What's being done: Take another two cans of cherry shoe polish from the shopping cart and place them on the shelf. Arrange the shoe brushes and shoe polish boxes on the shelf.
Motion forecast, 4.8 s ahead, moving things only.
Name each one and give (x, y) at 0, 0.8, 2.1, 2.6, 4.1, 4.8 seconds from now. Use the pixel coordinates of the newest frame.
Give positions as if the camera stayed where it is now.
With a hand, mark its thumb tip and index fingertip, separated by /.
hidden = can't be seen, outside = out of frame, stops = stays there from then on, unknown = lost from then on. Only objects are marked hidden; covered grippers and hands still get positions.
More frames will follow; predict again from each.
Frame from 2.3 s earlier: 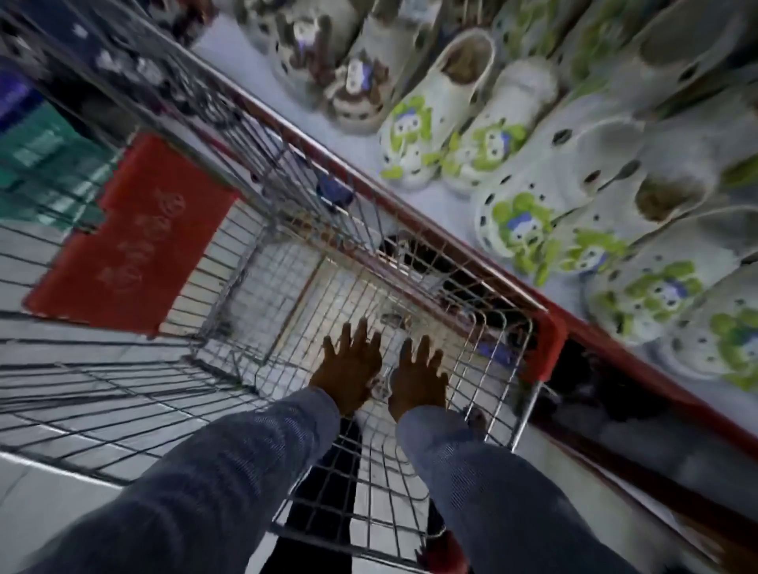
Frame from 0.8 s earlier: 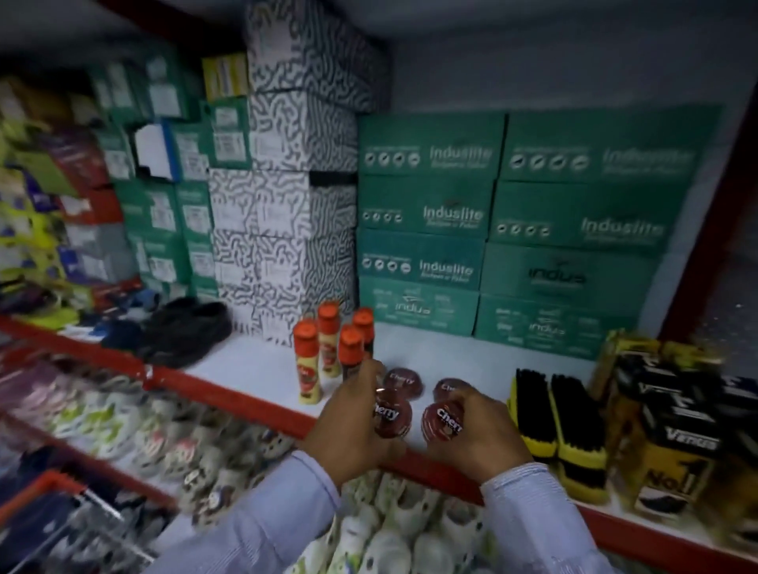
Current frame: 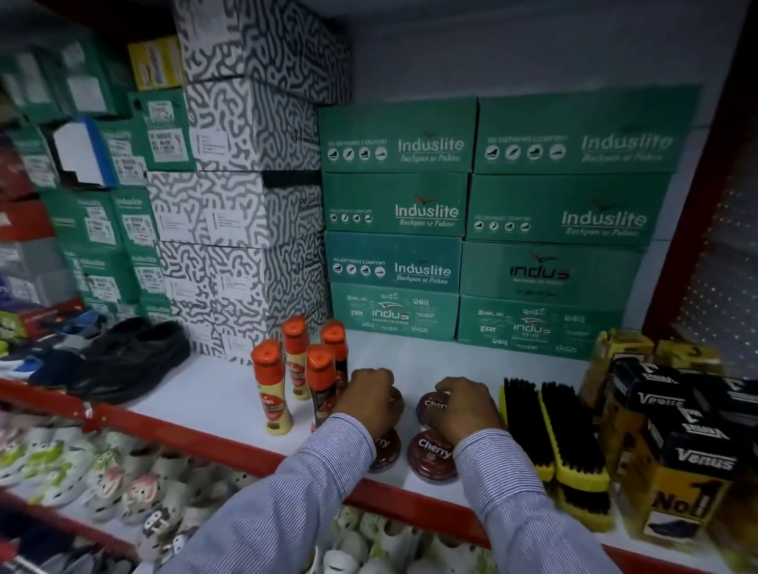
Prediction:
round Cherry shoe polish tin: (381, 449) (381, 449) (374, 436) (358, 430) stops
stack of yellow and black shoe brushes: (526, 428) (526, 428) (526, 428) (526, 428) (540, 451) (568, 440)
stack of yellow and black shoe brushes: (576, 447) (576, 447) (576, 447) (576, 447) (593, 460) (623, 489)
left hand: (399, 399)/(386, 402) (401, 408)/(403, 401) (385, 455)/(388, 433) (441, 442)/(443, 394) (533, 472)/(531, 420) (700, 450)/(714, 424)
right hand: (429, 407)/(435, 395) (419, 406)/(421, 407) (418, 470)/(421, 443) (489, 432)/(487, 396) (605, 482)/(580, 430) outside

